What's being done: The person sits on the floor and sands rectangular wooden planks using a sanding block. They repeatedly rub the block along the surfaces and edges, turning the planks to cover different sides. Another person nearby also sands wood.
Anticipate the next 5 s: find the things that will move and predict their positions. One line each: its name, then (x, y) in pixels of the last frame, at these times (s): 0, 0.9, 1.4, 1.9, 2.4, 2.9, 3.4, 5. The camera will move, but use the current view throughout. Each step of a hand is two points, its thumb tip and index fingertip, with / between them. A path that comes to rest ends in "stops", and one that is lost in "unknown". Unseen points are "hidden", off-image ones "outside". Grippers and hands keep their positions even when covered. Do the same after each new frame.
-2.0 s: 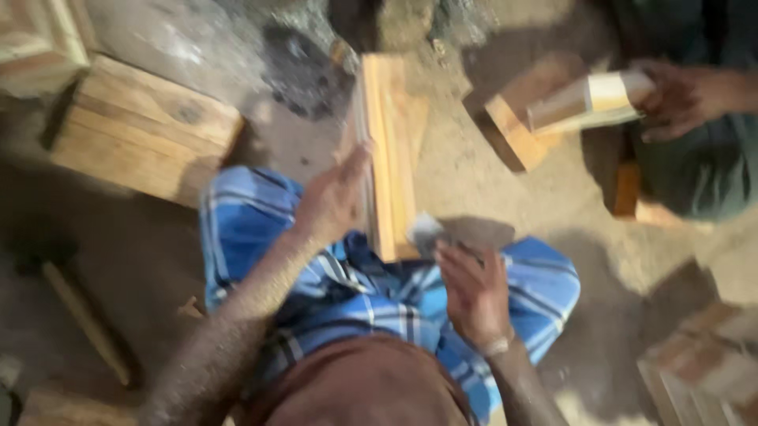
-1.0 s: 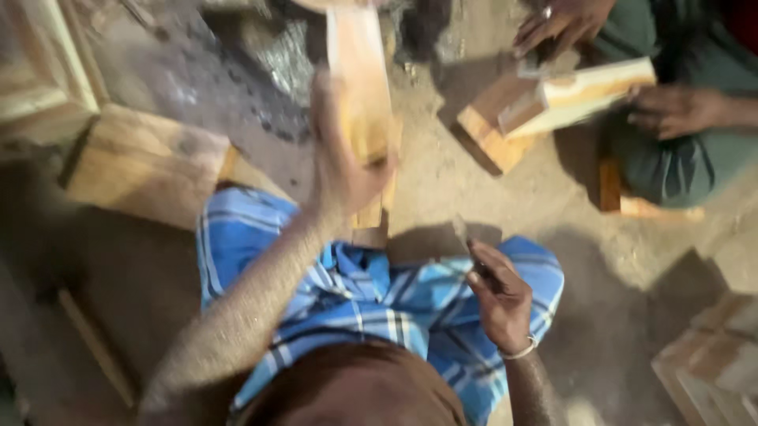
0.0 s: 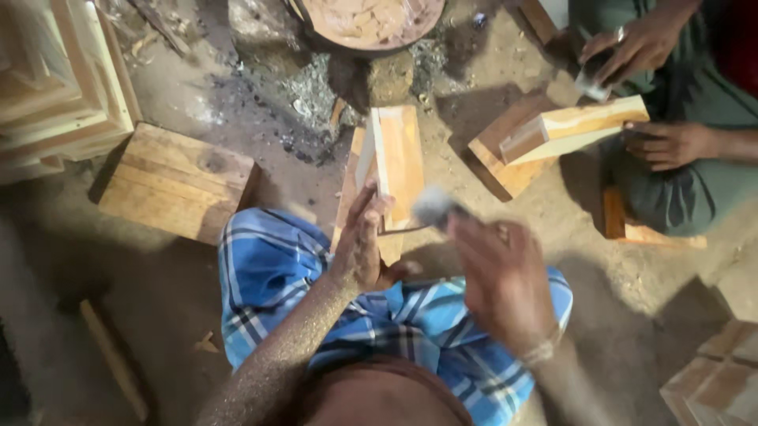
shallow wooden box with pale stripes: (392, 166) (405, 172) (412, 176) (411, 177) (411, 176) (370, 148) (383, 210) hidden
metal scraper with dark grip: (438, 211) (488, 205) (451, 113) (490, 239) (458, 237) (507, 226) (504, 243) hidden
left hand: (419, 269)/(369, 214) (409, 213)/(450, 183) (384, 227)/(400, 176) (390, 227)/(400, 176) (407, 252)/(395, 176) (369, 198)/(332, 151) (349, 229)/(354, 208) (151, 172)/(134, 156)
right hand: (470, 249)/(447, 222) (487, 233)/(491, 200) (463, 150)/(455, 130) (511, 278)/(492, 252) (496, 295)/(472, 260) (536, 264)/(525, 237) (476, 267)/(476, 248) (595, 305)/(595, 303)

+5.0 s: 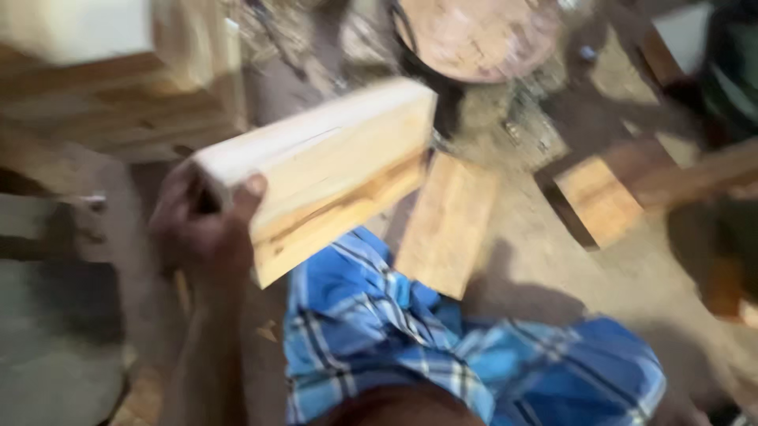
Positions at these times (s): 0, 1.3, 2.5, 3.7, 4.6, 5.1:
shallow wooden box with dark grain streak: (320, 178) (464, 238) (463, 205) (462, 211) (455, 211) (468, 213)
metal scraper with dark grip: hidden (494, 63) (456, 269) (510, 227) (546, 197) (489, 220)
left hand: (259, 174)/(247, 158) (448, 247)/(417, 220) (401, 214)/(391, 213) (406, 222)/(399, 219) (403, 223)/(399, 221) (411, 223)/(395, 225)
right hand: (697, 397)/(697, 394) (494, 74)/(497, 73) (454, 299)/(459, 272) (520, 249)/(519, 233) (558, 221)/(561, 204) (475, 231)/(486, 227)

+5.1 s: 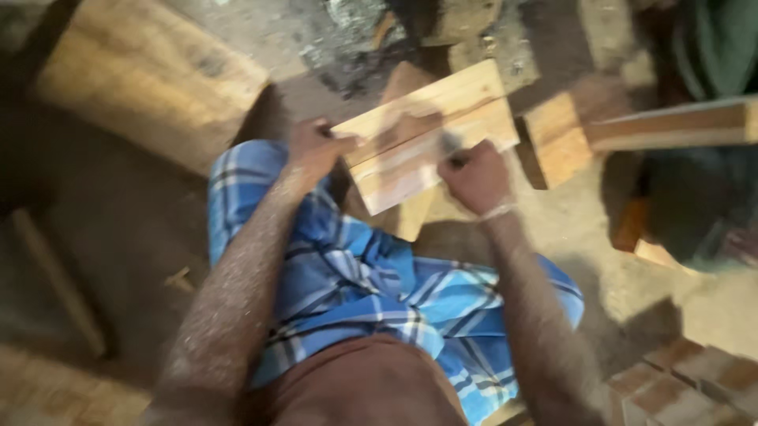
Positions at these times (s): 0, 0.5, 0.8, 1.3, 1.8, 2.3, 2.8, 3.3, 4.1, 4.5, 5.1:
shallow wooden box with dark grain streak: (426, 136) (420, 143) (426, 136) (435, 146) (441, 143) (436, 148) (436, 151) (443, 149) (430, 175) (435, 162) (431, 164)
metal scraper with dark grip: (452, 149) (522, 133) (530, 142) (431, 209) (397, 195) (433, 177) (469, 161) (422, 202) outside (396, 204) (418, 202)
left hand: (359, 143)/(338, 144) (361, 146)/(347, 142) (371, 146)/(350, 107) (369, 157)/(363, 130) (374, 153)/(360, 147) (376, 157)/(358, 146) (375, 156)/(357, 143) (374, 152)/(365, 137) (352, 117)/(335, 139) (373, 133)/(363, 137) (374, 140)/(356, 143)
right hand: (437, 162)/(447, 157) (535, 144)/(526, 141) (542, 172)/(539, 153) (424, 244)/(434, 210) (399, 232)/(400, 207) (437, 204)/(437, 182) (479, 178)/(482, 159) (428, 228)/(428, 204) outside (395, 237)/(398, 203) (422, 222)/(425, 201)

